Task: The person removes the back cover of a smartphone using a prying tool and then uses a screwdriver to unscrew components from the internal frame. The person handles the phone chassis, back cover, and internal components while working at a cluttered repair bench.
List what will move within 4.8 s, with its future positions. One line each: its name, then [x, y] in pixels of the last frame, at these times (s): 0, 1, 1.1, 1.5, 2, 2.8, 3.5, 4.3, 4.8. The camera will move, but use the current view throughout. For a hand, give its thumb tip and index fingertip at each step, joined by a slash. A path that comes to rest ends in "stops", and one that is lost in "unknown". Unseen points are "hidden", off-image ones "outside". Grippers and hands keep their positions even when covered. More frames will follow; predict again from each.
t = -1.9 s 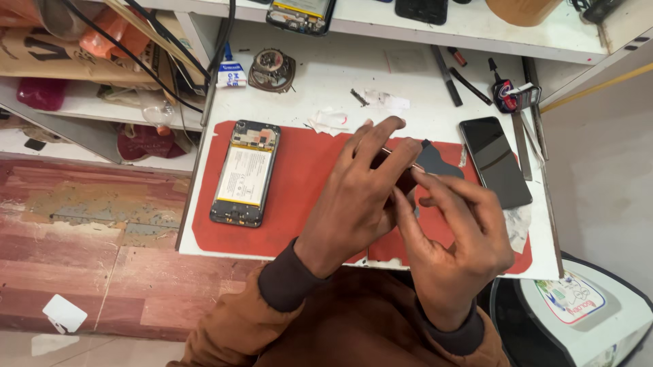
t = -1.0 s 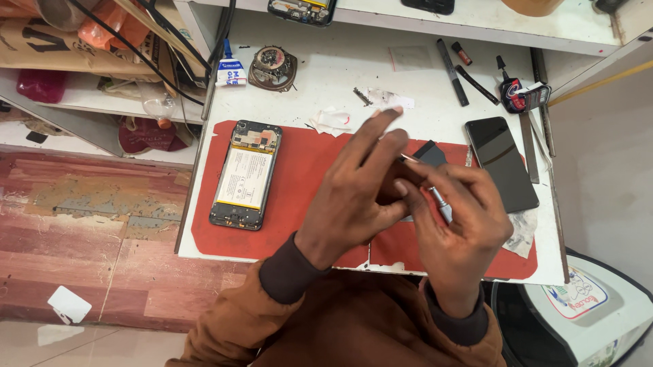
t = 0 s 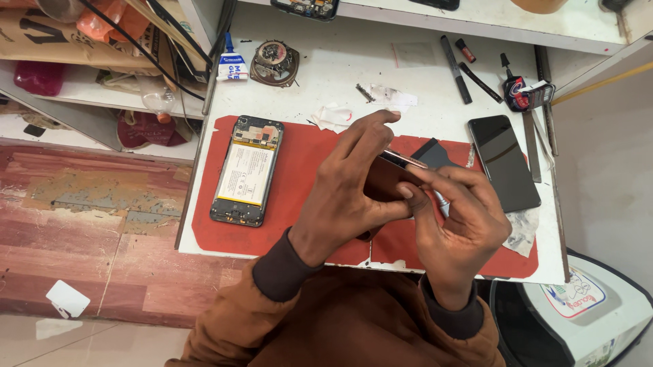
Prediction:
rose-gold smartphone chassis: [396, 169] [399, 172] [397, 166] [387, 189] [384, 194] [361, 181] [354, 179] [359, 191] [376, 194]
black phone back cover: [386, 182] [394, 186] [395, 180] [386, 201] [385, 210] [375, 222] [372, 225] [379, 240] [400, 217]
left hand: [412, 199]/[391, 138] [347, 213]/[429, 148] [364, 176]/[413, 146] [355, 201]/[411, 169] [352, 207]/[403, 175] [328, 184]/[388, 161] [332, 192]/[382, 170] [386, 211]/[393, 174] [397, 202]/[392, 160]
right hand: [407, 184]/[421, 163] [415, 167]/[432, 158] [411, 163]/[427, 153] [391, 193]/[414, 181] [403, 200]/[409, 192] [419, 221]/[404, 221] [399, 231]/[405, 219] [410, 226]/[401, 218] [416, 223]/[450, 197]

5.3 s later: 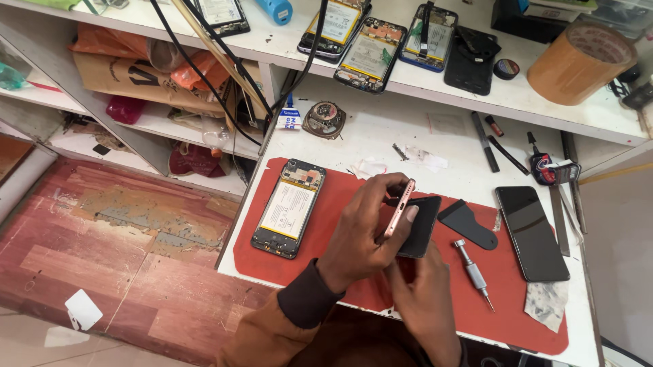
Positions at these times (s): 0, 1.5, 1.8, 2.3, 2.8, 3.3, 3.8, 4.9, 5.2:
rose-gold smartphone chassis: [398, 212] [389, 211] [393, 203] [386, 201] [389, 202] [389, 204] [395, 206] [396, 205] [401, 208]
black phone back cover: [418, 228] [407, 217] [414, 212] [408, 217] [411, 217] [413, 218] [418, 208] [412, 204] [417, 207]
left hand: [413, 214]/[404, 182] [409, 234]/[396, 181] [413, 230]/[397, 176] [405, 223]/[393, 175] [403, 239]/[391, 174] [400, 241]/[387, 174] [409, 242]/[383, 172] [407, 241]/[382, 173] [411, 246]/[388, 177]
right hand: [387, 258]/[396, 237] [405, 250]/[442, 188] [418, 234]/[440, 187] [402, 235]/[428, 194] [388, 236]/[430, 192] [388, 237]/[426, 187] [392, 238]/[392, 248] [403, 246]/[400, 252] [401, 249]/[397, 265]

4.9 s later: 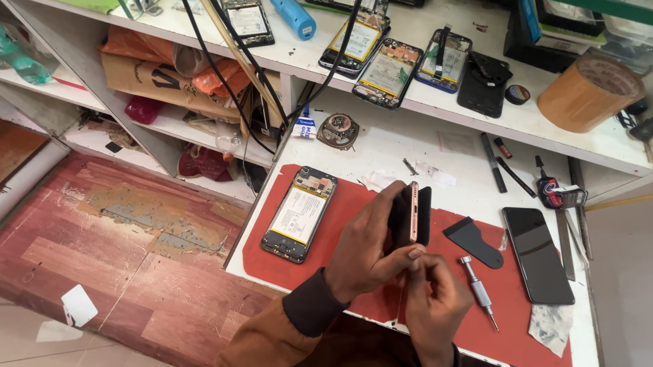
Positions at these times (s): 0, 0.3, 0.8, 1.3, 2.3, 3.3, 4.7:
rose-gold smartphone chassis: [409, 216] [412, 220] [420, 233] [423, 233] [407, 218] [398, 212] [392, 212]
black phone back cover: [424, 216] [429, 220] [437, 237] [442, 237] [421, 220] [414, 217] [413, 218]
left hand: [420, 250]/[397, 184] [424, 256]/[403, 188] [419, 270]/[412, 199] [413, 270]/[413, 196] [414, 254]/[394, 184] [410, 247]/[389, 182] [408, 246]/[387, 179]
right hand: [412, 258]/[408, 263] [409, 261]/[403, 276] [395, 266]/[403, 261] [430, 267]/[424, 234] [398, 260]/[399, 255] [371, 266]/[382, 262] [378, 260]/[389, 251]

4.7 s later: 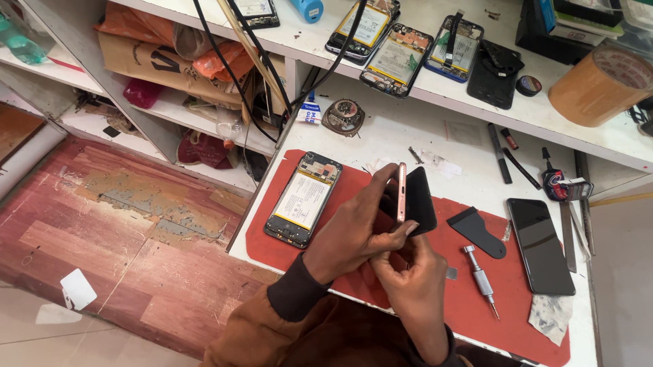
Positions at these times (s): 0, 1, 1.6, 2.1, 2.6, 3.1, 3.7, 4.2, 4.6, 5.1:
rose-gold smartphone chassis: [398, 198] [360, 208] [374, 199] [372, 201] [370, 192] [385, 196] [372, 202] [374, 204] [365, 206] [356, 205]
black phone back cover: [419, 204] [368, 211] [385, 206] [382, 207] [380, 190] [391, 192] [379, 198] [380, 201] [379, 204] [363, 203]
left hand: [414, 231]/[394, 164] [353, 170]/[368, 173] [388, 186]/[379, 167] [386, 185]/[386, 174] [383, 188]/[343, 137] [405, 222]/[369, 141] [392, 219]/[361, 141] [391, 225]/[359, 145] [383, 224]/[351, 144] [369, 230]/[343, 149]
right hand: [382, 246]/[393, 237] [375, 259]/[395, 235] [385, 252]/[394, 232] [381, 253]/[388, 234] [389, 242]/[393, 225] [399, 239]/[399, 221] [392, 255]/[391, 235] [393, 256]/[393, 233] [397, 250]/[397, 232] [367, 275]/[391, 257]

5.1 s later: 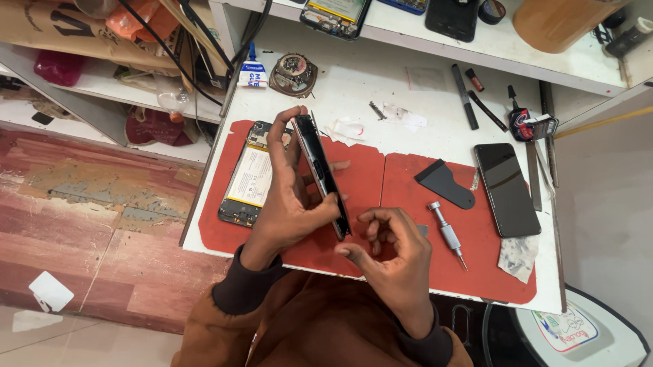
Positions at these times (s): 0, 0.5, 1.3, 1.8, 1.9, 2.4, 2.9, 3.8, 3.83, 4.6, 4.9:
rose-gold smartphone chassis: [316, 173] [337, 183] [338, 190] [339, 192] [338, 190] [327, 184] [317, 172] [293, 165] [280, 162] [229, 170] [211, 174]
black phone back cover: [323, 170] [347, 173] [366, 178] [374, 178] [376, 177] [373, 168] [363, 159] [431, 158] [437, 160] [464, 193] [381, 201]
left hand: [334, 199]/[293, 109] [358, 215]/[326, 128] [357, 206]/[334, 167] [364, 212]/[334, 165] [357, 213]/[334, 163] [335, 205]/[310, 139] [327, 164]/[279, 116] [286, 152]/[252, 123] [271, 150]/[236, 122] [187, 176]/[172, 129] [161, 182]/[166, 135]
right hand: [338, 246]/[363, 222] [362, 223]/[367, 205] [363, 226]/[371, 225] [369, 220]/[373, 224] [370, 218]/[373, 224] [385, 200]/[388, 195] [381, 192]/[385, 193] [430, 214]/[410, 232] [439, 214]/[418, 231] [524, 180]/[532, 191] [431, 151]/[426, 151]

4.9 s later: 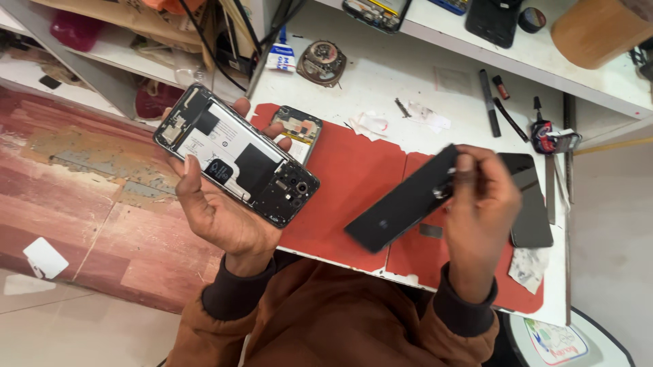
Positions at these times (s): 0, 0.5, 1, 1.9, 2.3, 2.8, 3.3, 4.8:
rose-gold smartphone chassis: [237, 156] [246, 164] [266, 167] [340, 194] [341, 196] [344, 196] [364, 184] [336, 192]
black phone back cover: [404, 200] [350, 194] [350, 184] [389, 158] stops
left hand: [187, 159]/[193, 110] [210, 164]/[202, 116] [243, 167]/[214, 117] [345, 175]/[322, 139] [347, 176]/[318, 142] [345, 177]/[320, 140] [344, 166]/[335, 123] [275, 173]/[309, 114]
right hand: [462, 154]/[455, 154] [387, 174]/[404, 145] [357, 209]/[379, 183] [387, 146]/[389, 138] [412, 158]/[409, 145] [616, 204]/[599, 216] [628, 282]/[612, 282] [389, 213]/[385, 203]

